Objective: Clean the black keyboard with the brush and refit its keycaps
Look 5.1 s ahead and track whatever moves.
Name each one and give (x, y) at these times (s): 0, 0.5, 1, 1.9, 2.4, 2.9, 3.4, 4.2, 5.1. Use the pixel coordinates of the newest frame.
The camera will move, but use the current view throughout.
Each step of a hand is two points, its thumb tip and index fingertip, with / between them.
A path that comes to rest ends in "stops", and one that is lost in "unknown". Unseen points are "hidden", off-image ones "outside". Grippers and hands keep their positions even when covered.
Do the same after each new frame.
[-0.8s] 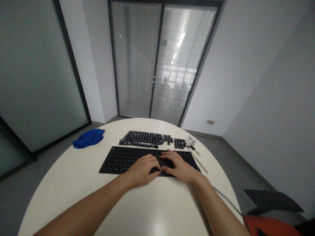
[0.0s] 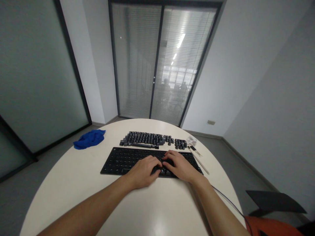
small black keycap: (157, 147) (157, 147) (157, 147) (157, 147) (157, 147) (157, 147) (158, 147) (157, 162) (157, 170)
left hand: (159, 171)/(162, 169) (155, 162)/(158, 159) (155, 163)/(158, 161) (158, 160)/(160, 157) (159, 163)/(159, 152) (157, 149)/(159, 148) (157, 147)/(160, 147) (156, 164)/(159, 162) (155, 172)/(159, 169)
right hand: (164, 163)/(163, 161) (168, 161)/(163, 160) (168, 167)/(165, 159) (167, 160)/(165, 158) (167, 161)/(165, 152) stops

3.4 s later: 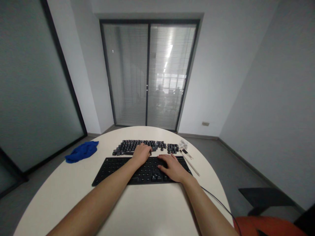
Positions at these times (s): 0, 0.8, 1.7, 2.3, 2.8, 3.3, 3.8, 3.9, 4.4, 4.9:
small black keycap: (150, 153) (148, 168) (148, 177) (149, 177) (149, 178) (150, 178) (150, 178) (150, 178) (148, 177) (147, 176)
left hand: (149, 154)/(152, 153) (146, 170)/(150, 167) (146, 178)/(150, 175) (147, 179)/(152, 176) (147, 179)/(153, 175) (147, 179)/(154, 176) (148, 180)/(154, 177) (148, 180)/(153, 176) (146, 180)/(147, 175) (147, 177)/(148, 176)

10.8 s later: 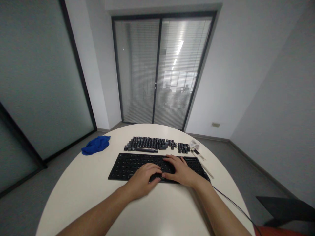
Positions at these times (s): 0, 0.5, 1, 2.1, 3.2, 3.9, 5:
small black keycap: (157, 151) (157, 151) (157, 151) (156, 151) (157, 169) (158, 174) (159, 176)
left hand: (159, 179)/(163, 175) (154, 169)/(157, 162) (156, 167)/(158, 162) (156, 152)/(159, 151) (155, 170)/(159, 167) (157, 175)/(160, 173) (157, 177)/(162, 176)
right hand: (162, 176)/(163, 160) (161, 175)/(163, 160) (162, 175)/(164, 160) (162, 175)/(163, 160) (165, 169)/(164, 160) stops

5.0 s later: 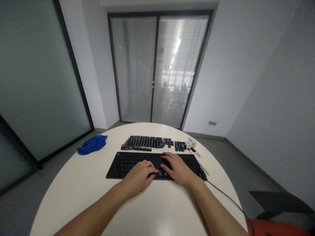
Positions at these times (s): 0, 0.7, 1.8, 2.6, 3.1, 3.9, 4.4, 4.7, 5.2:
left hand: (155, 175)/(159, 173) (155, 175)/(157, 170) (144, 178)/(148, 174) (139, 157)/(142, 155) (139, 158)/(141, 153) (140, 157)/(142, 152) (141, 152)/(144, 150) stops
right hand: (162, 165)/(161, 158) (156, 171)/(159, 157) (159, 172)/(162, 158) (155, 179)/(154, 174) (155, 176)/(154, 176) (156, 171)/(153, 173) (156, 173)/(154, 175) (156, 175)/(156, 176) (157, 178)/(155, 177)

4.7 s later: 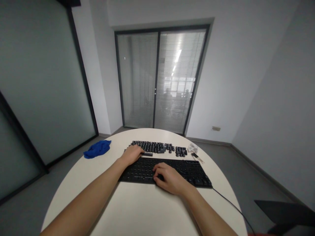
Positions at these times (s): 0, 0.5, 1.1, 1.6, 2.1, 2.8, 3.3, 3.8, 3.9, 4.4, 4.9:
black spacebar keycap: (144, 153) (145, 154) (146, 152) (146, 169) (147, 173) (148, 176) (148, 178) (148, 179) (148, 178) (146, 179) (145, 178)
left hand: (142, 154)/(145, 154) (142, 155)/(145, 155) (144, 153)/(147, 151) (140, 170)/(145, 167) (140, 174)/(145, 172) (142, 177)/(147, 175) (141, 178)/(147, 177) (142, 178)/(146, 179) (141, 178)/(147, 179) (143, 178)/(146, 179) (144, 163)/(146, 160)
right hand: (156, 179)/(155, 180) (156, 182)/(155, 181) (155, 185)/(154, 186) (156, 172)/(152, 164) (155, 174)/(153, 171) (157, 178)/(155, 176) (157, 180)/(155, 177) (157, 181)/(156, 178) (156, 180)/(156, 178) (155, 181)/(152, 180) (155, 180)/(152, 180)

